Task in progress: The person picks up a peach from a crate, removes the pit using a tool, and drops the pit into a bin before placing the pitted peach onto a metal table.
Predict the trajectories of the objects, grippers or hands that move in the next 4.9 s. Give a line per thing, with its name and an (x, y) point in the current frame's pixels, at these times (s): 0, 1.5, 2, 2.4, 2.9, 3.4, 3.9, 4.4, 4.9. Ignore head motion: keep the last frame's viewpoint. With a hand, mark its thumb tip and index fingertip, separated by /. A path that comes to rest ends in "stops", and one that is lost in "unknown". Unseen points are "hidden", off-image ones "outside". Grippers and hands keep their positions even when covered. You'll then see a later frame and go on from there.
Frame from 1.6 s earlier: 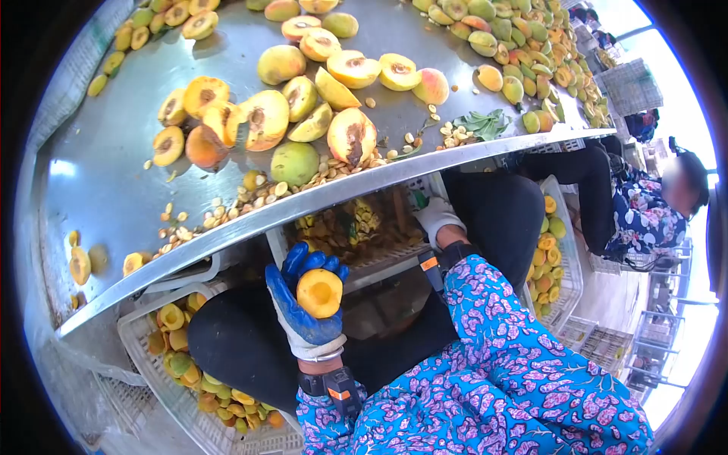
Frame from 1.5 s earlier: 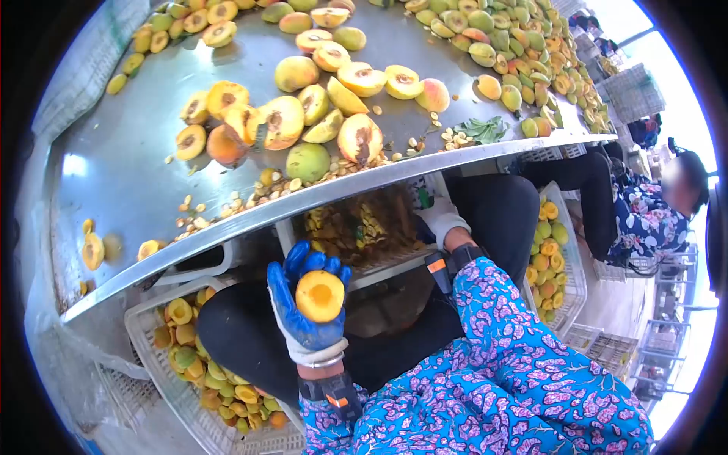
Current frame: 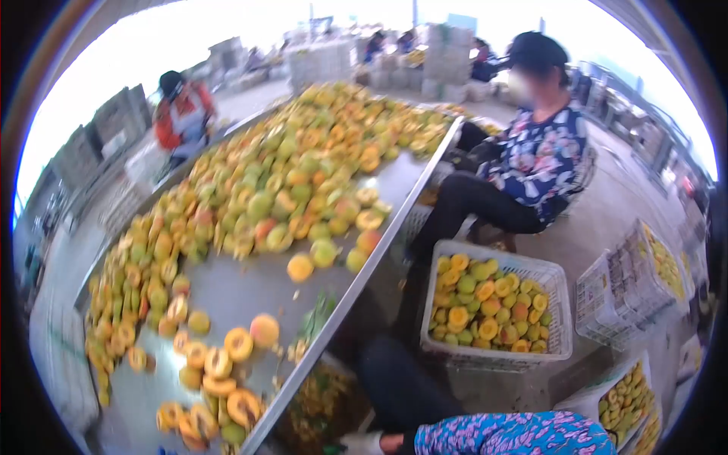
green-handled pitting tool: hidden outside outside outside (312, 433) (331, 439) (329, 442) (314, 443) outside
red-blushed peach half: (192, 438) (192, 438) (192, 438) (192, 438) (192, 438) (192, 438) (189, 433) outside outside
left hand: outside outside outside/(285, 451) (288, 452)/(290, 442) outside outside (200, 438)/(175, 428) outside outside
right hand: (334, 453)/(345, 448) outside outside outside (317, 435)/(323, 445) (334, 447)/(340, 446) (332, 451)/(338, 445) outside/(323, 448) outside

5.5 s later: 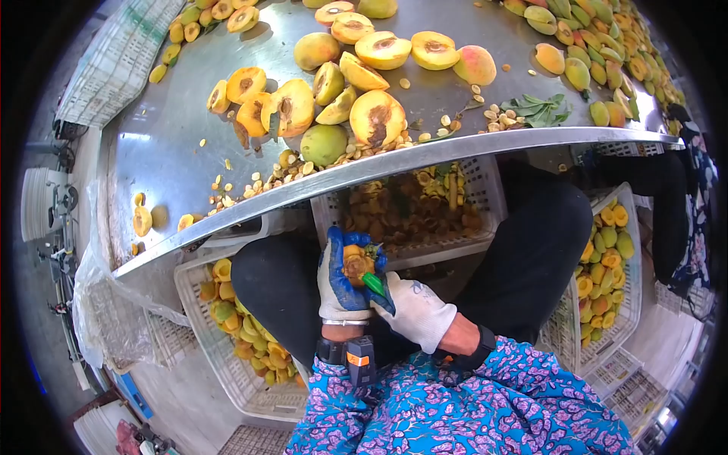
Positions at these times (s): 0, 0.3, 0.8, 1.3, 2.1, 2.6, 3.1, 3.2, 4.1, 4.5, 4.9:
left hand: (332, 234)/(355, 236) (334, 234)/(353, 235) (330, 232)/(357, 235) (331, 234)/(356, 236) (329, 236)/(354, 237) (338, 234)/(371, 245) (336, 236)/(366, 249) (326, 236)/(362, 248) (325, 240)/(366, 248) (308, 239)/(348, 246) (319, 244)/(361, 246)
right hand: (374, 302)/(388, 291) (372, 299)/(378, 285) (382, 299)/(397, 283) (374, 300)/(383, 288) (370, 300)/(376, 290) (383, 295)/(383, 314) stops

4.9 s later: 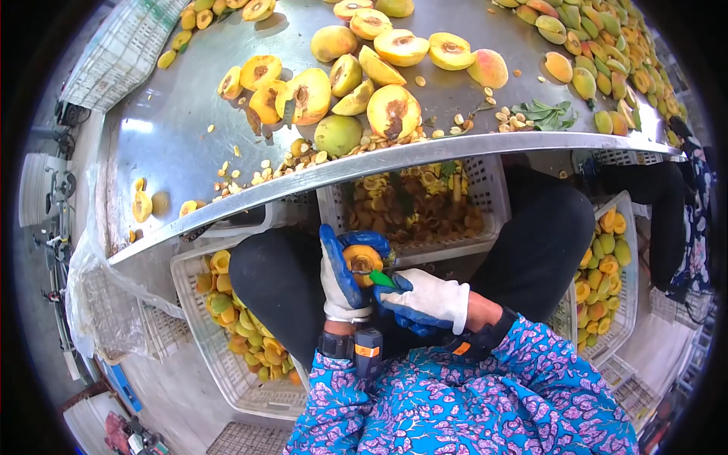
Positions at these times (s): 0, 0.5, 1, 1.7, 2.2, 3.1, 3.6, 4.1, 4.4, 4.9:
green-handled pitting tool: (381, 279) (375, 279) (374, 290) (379, 282) (391, 271) (430, 226) (415, 232) (412, 229) (433, 208) (446, 208)
red-blushed peach half: (362, 264) (362, 266) (355, 281) (367, 274) (379, 259) (378, 240) (384, 244) (390, 249) (394, 251) (298, 307)
left hand: (328, 235)/(370, 240) (325, 232)/(370, 248) (324, 242)/(359, 256) (347, 232)/(376, 250) (356, 220)/(388, 239) (351, 207)/(381, 214) (405, 232)/(397, 216) (384, 222)/(386, 226) (372, 216)/(401, 225) (249, 288)/(258, 239)
right hand: (375, 295)/(385, 308) (377, 292)/(377, 319) (379, 300)/(378, 330) (387, 293)/(380, 319) (402, 276)/(396, 296) (434, 239)/(422, 247) (407, 253)/(415, 226) (403, 246)/(412, 229) (421, 223)/(434, 207) (434, 223)/(435, 216)

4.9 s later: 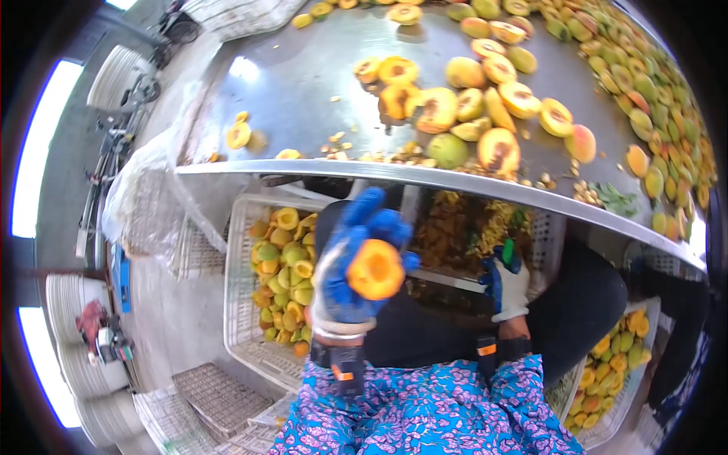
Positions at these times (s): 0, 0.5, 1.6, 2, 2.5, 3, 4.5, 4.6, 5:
green-handled pitting tool: (507, 250) (506, 254) (479, 270) (480, 264) (441, 276) (433, 276) (453, 283) (462, 278) (492, 265)
oval yellow peach half: (367, 69) (367, 69) (351, 80) (418, 231) (434, 248) (432, 251) (450, 264) (456, 257) (433, 246)
left hand: (346, 235)/(365, 202) (300, 219)/(291, 215) (356, 75)/(365, 70) (386, 206)/(425, 199) (413, 215)/(445, 223) (421, 221)/(438, 232) (449, 226)/(466, 243) (447, 219)/(465, 234) (412, 205)/(443, 212)
right hand: (493, 259)/(496, 253) (495, 264)/(500, 256) (467, 276)/(476, 272) (466, 284)/(470, 274) (435, 295)/(452, 286) (426, 293)/(437, 288) (464, 290)/(453, 302) (476, 287)/(462, 298) (488, 268)/(493, 268)

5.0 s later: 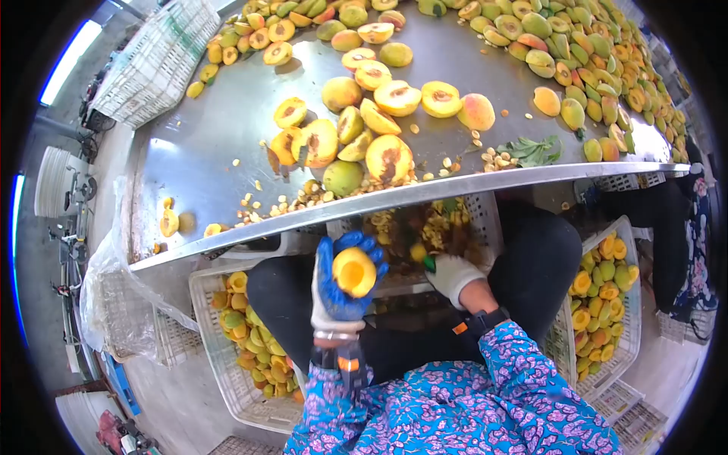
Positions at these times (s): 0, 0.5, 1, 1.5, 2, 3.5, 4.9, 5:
green-handled pitting tool: (429, 263) (437, 277) (432, 271) (427, 272) (422, 270) (465, 247) (458, 245) (460, 244)
bruised orange peach piece: (286, 146) (286, 146) (286, 146) (295, 144) hidden (245, 249) hidden hidden
left hand: (318, 244)/(349, 239) (211, 246)/(199, 233) (271, 154)/(266, 143) (293, 155)/(281, 136) (310, 177)/(286, 139) (221, 259)/(248, 221) (297, 152)/(290, 135) (300, 129)/(278, 116)
right hand: (425, 267)/(433, 264) (437, 284)/(448, 281) (428, 281)/(441, 275) (421, 283)/(432, 276) (417, 283)/(428, 278) (461, 254)/(453, 260) (454, 257)/(449, 259) (455, 256)/(451, 257)

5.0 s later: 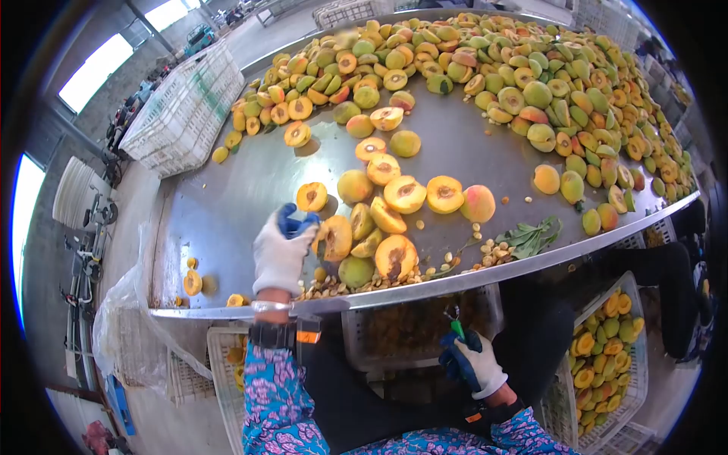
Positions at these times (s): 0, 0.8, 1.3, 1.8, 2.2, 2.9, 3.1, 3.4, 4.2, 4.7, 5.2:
green-handled pitting tool: (457, 329) (475, 328) (479, 342) (447, 348) (408, 369) (395, 369) (396, 366) (396, 367) (389, 366) (405, 360) (416, 364)
large peach half with leaf scrap: (334, 238) (323, 269) (472, 361) (401, 349) (395, 352) (391, 352) (390, 348) (390, 353) (384, 349) (384, 352) (397, 347)
left hand: (316, 230)/(297, 213) (334, 276)/(324, 249) (463, 391)/(464, 342) (369, 333)/(403, 325) (365, 338)/(392, 327) (371, 336)/(390, 333) (367, 333)/(388, 329) (374, 339)/(386, 334) (361, 336)/(380, 328) (363, 337)/(383, 333) (384, 343)/(396, 327)
right hand: (452, 340)/(449, 339) (460, 341)/(457, 333) (471, 348)/(454, 346) (433, 366)/(442, 357) (406, 386)/(418, 377) (390, 385)/(400, 376) (390, 382)/(401, 374) (394, 383)/(405, 375) (385, 382)/(393, 374) (400, 371)/(405, 366) (407, 347)/(398, 346)

